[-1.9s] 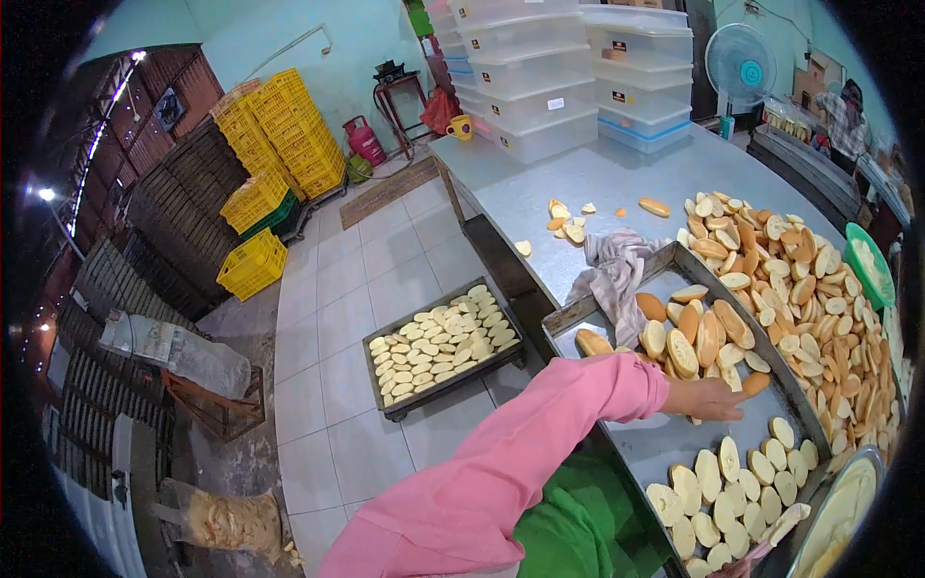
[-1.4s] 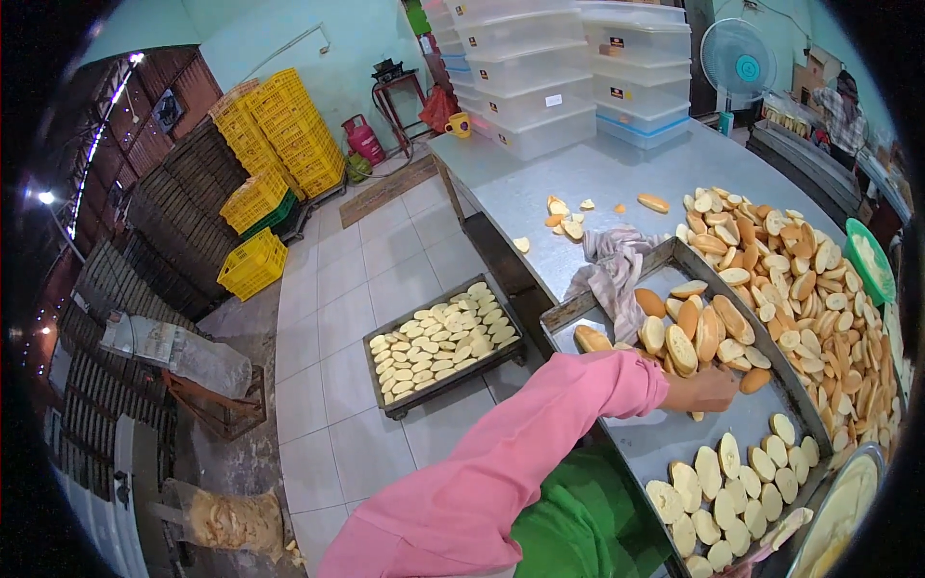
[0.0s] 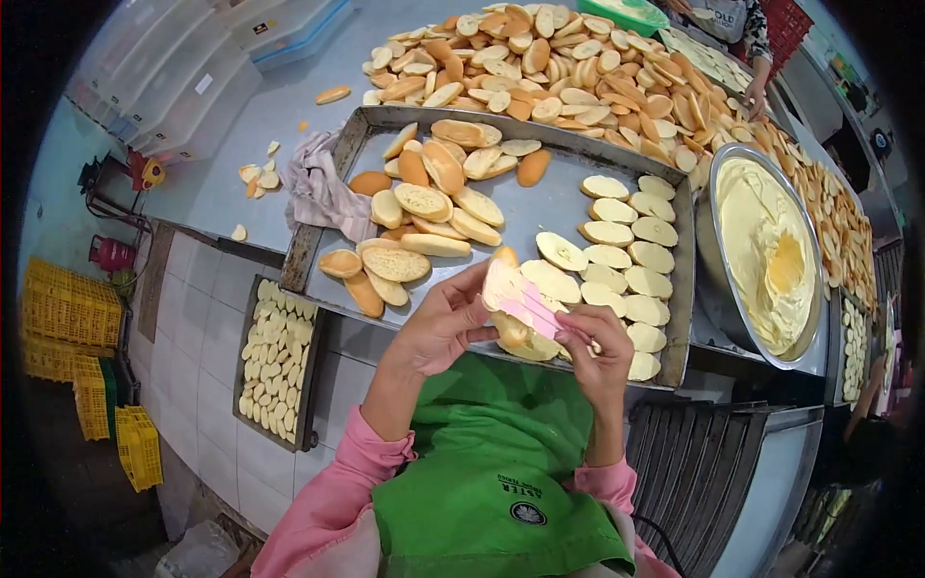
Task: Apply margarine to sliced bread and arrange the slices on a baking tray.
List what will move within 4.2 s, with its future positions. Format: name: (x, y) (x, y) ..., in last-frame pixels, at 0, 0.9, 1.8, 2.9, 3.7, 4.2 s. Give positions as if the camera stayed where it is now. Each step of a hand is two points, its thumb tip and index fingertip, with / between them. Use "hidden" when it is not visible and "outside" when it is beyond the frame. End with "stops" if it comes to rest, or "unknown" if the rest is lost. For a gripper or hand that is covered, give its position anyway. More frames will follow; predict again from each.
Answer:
pink plastic spatula: (532, 306) (560, 280) (640, 279) (662, 326) (677, 314) (672, 313)
oval bread slice: (504, 293) (528, 339) (558, 269) (604, 164) stops
left hand: (486, 304)/(498, 265) (505, 339)/(531, 291) (554, 294)/(550, 230) (591, 169)/(595, 145) (565, 173)/(571, 161) (569, 171)/(565, 160)
right hand: (563, 332)/(565, 317) (606, 316)/(609, 301) (657, 341)/(660, 327) (671, 372)/(670, 365) (682, 365)/(682, 358) (679, 363)/(679, 357)

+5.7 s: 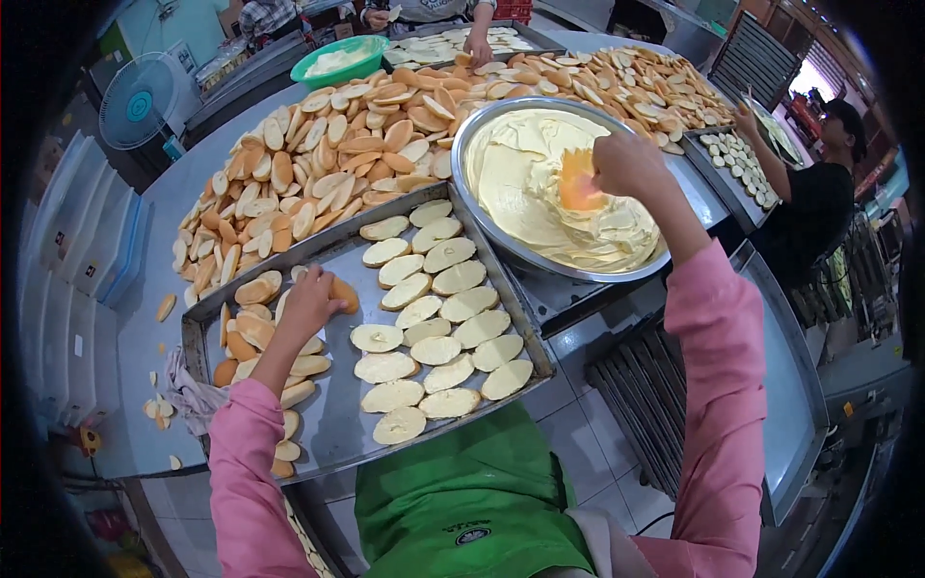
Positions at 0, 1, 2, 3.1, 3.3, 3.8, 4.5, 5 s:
pink plastic spatula: (582, 185) (461, 331) (416, 356) (443, 318) (466, 302) (500, 278) (591, 194) (559, 226)
oval bread slice: (343, 295) (381, 344) (387, 397) (334, 316) (350, 305) (365, 314) stops
left hand: (335, 311)/(339, 285) (356, 342)/(367, 309) (368, 388)/(374, 349) (338, 308)/(343, 290) (352, 294)/(360, 281) (348, 292)/(355, 284) (291, 332)/(284, 315) (285, 322)/(269, 291)
right hand: (604, 160)/(614, 161) (509, 353)/(503, 343) (468, 356)/(461, 342) (488, 332)/(485, 331) (510, 325)/(506, 324) (543, 302)/(541, 295) (610, 180)/(611, 175) (593, 240)/(590, 234)

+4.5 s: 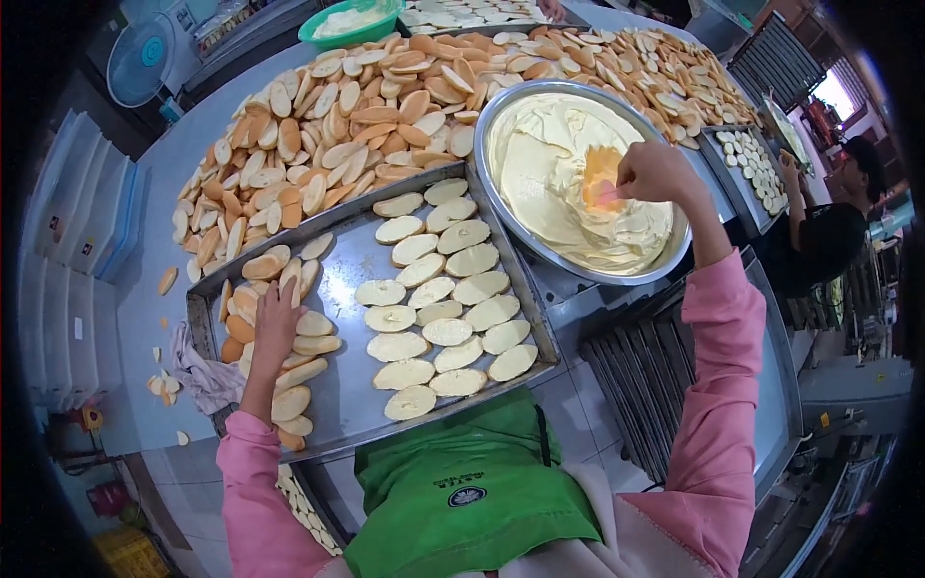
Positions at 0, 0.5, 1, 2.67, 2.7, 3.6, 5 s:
pink plastic spatula: (608, 192) (578, 228) (393, 318) (452, 262) (452, 262) (383, 352) (429, 292)
oval bread slice: (291, 279) (290, 277) (368, 328) (351, 420) stops
oval bread slice: (291, 403) (291, 403) (291, 403) (291, 403) (283, 404) (363, 347) (322, 374)
left hand: (299, 308)/(291, 290) (294, 298)/(277, 268) (340, 340)/(349, 305) (326, 420)/(311, 400) (319, 412)/(305, 393) (340, 357)/(344, 321) (332, 389)/(305, 347)
right hand: (629, 182)/(631, 176) (610, 247)/(607, 239) (438, 330)/(428, 314) (483, 303)/(482, 282) (484, 303)/(483, 282) (431, 353)/(419, 337) (471, 317)/(467, 298)

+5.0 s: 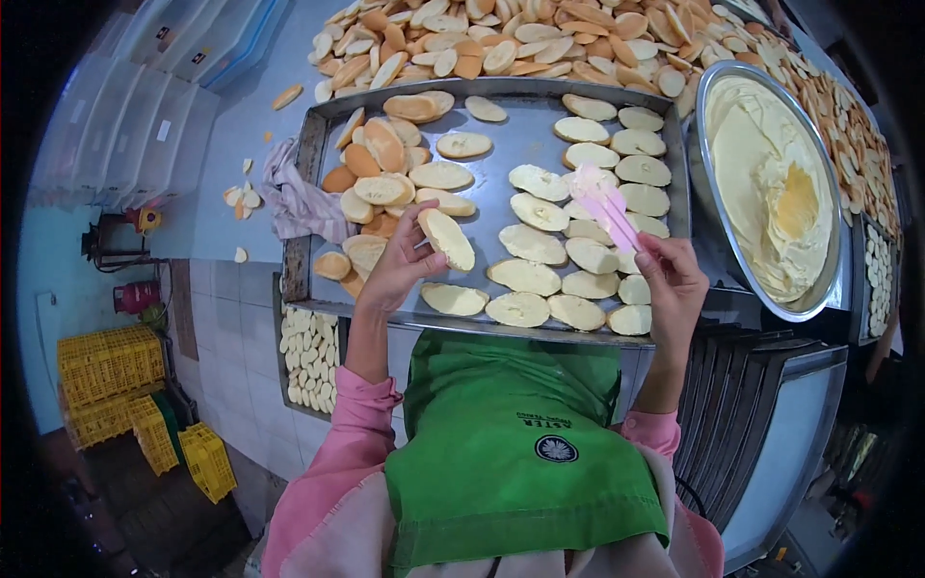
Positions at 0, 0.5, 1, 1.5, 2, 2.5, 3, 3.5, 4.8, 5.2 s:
pink plastic spatula: (607, 208) (622, 206) (812, 216) (798, 220) (668, 210) (562, 237) (561, 248) (587, 202) (780, 207) (806, 208)
oval bread slice: (447, 238) (458, 268) stops
oval bread slice: (366, 256) (366, 256) (381, 258) (360, 225) (504, 194) (513, 213) (512, 208) (494, 263) (473, 239) (473, 239)
oval bread slice: hidden hidden (373, 274) (373, 274) (373, 274) (373, 274) (373, 274) (373, 274) (373, 274) (351, 249)
left hand: (449, 259)/(434, 202) (420, 268)/(419, 244) (363, 275)/(354, 248) (336, 241)/(332, 232) (447, 188)/(487, 172) (489, 230)/(503, 185) (490, 225)/(492, 172) (453, 262)/(489, 221) (384, 259)/(384, 244) (349, 256)/(341, 239)
right hand: (636, 256)/(642, 235) (654, 254)/(659, 234) (835, 257)/(838, 253) (825, 237)/(826, 244) (693, 275)/(688, 256) (618, 269)/(612, 243) (614, 271)/(613, 251) (631, 248)/(633, 223) (795, 270)/(795, 252) (831, 228)/(835, 231)

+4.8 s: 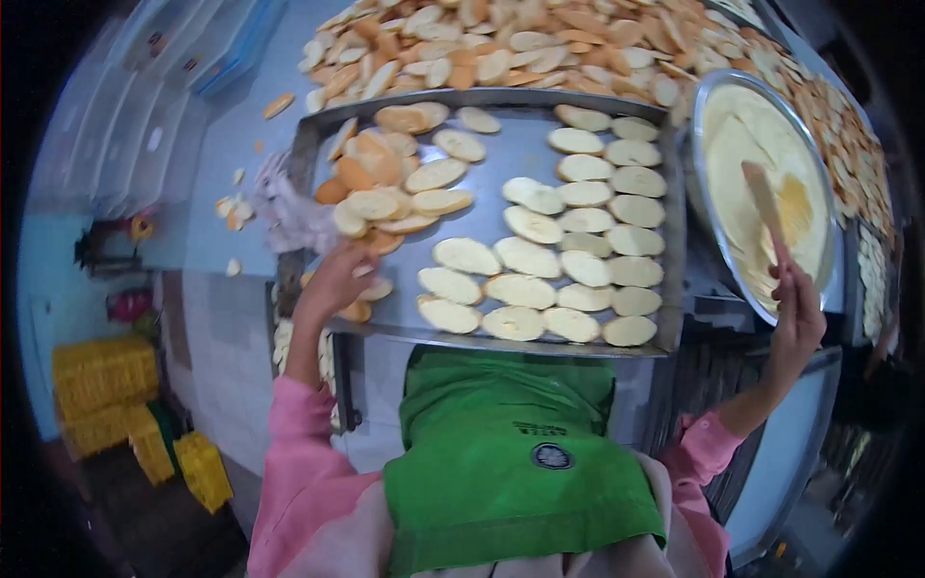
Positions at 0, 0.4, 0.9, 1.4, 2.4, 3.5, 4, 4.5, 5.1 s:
pink plastic spatula: (766, 211) (792, 208) (783, 227) (558, 265) (560, 234) (664, 221) (668, 220) (665, 219) (538, 291)
oval bread slice: (373, 289) (338, 272) (413, 270) (527, 256) (536, 286) (535, 311) (532, 296) (525, 295) (516, 276)
left hand: (371, 279)/(370, 264) (336, 276)/(328, 259) (380, 271)/(401, 243) (496, 257)/(509, 214) (516, 292)/(525, 232) (520, 330)/(524, 303) (515, 316)/(517, 297) (504, 316)/(521, 305) (493, 281)/(491, 235)
right hand: (783, 273)/(782, 256) (818, 227)/(822, 230) (814, 252)/(812, 264) (600, 293)/(597, 275) (596, 264)/(600, 247) (668, 276)/(678, 258) (672, 274)/(681, 257) (668, 275)/(679, 257) (588, 318)/(579, 306)

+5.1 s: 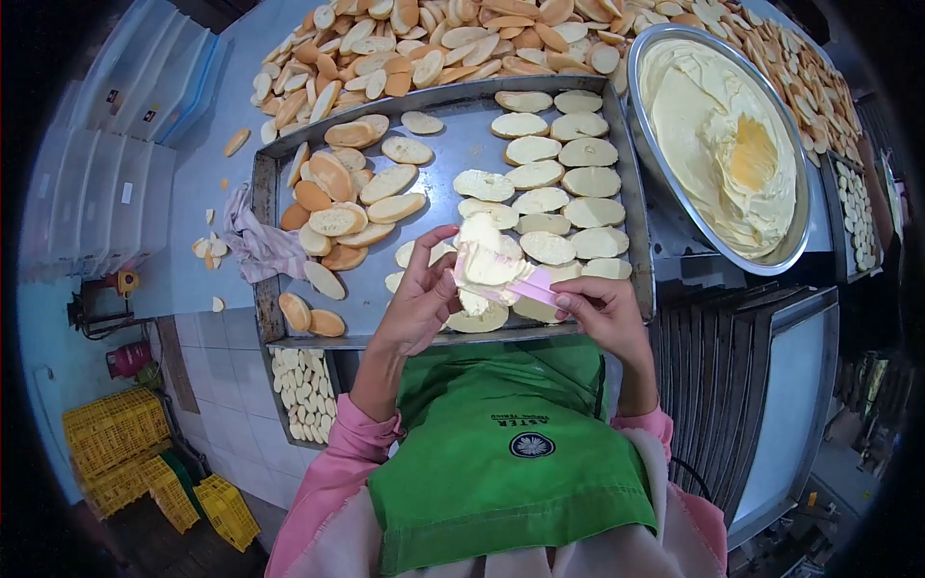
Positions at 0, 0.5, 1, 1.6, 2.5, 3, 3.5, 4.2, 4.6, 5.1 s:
pink plastic spatula: (507, 276) (528, 229) (517, 249) (526, 210) (593, 243) hidden hidden (581, 239) (586, 234) (515, 257)
oval bread slice: (477, 263) (470, 259) (451, 246) (482, 277) (475, 158) stops
oval bread slice: (477, 318) (477, 318) (477, 318) (477, 318) (477, 318) (477, 318) (483, 320) (496, 324) (483, 308) (470, 293)
left hand: (456, 272)/(453, 226) (459, 282)/(443, 214) (444, 273)/(425, 202) (458, 284)/(465, 228) (467, 138)/(475, 135) (457, 302)/(452, 300) (476, 308)/(474, 302) (488, 332)/(492, 309) (472, 313)/(484, 282) (451, 273)/(470, 254)
right hand: (562, 297)/(552, 286) (568, 278)/(562, 261) (568, 281)/(563, 258) (576, 251)/(574, 232) (634, 283)/(627, 269) unknown

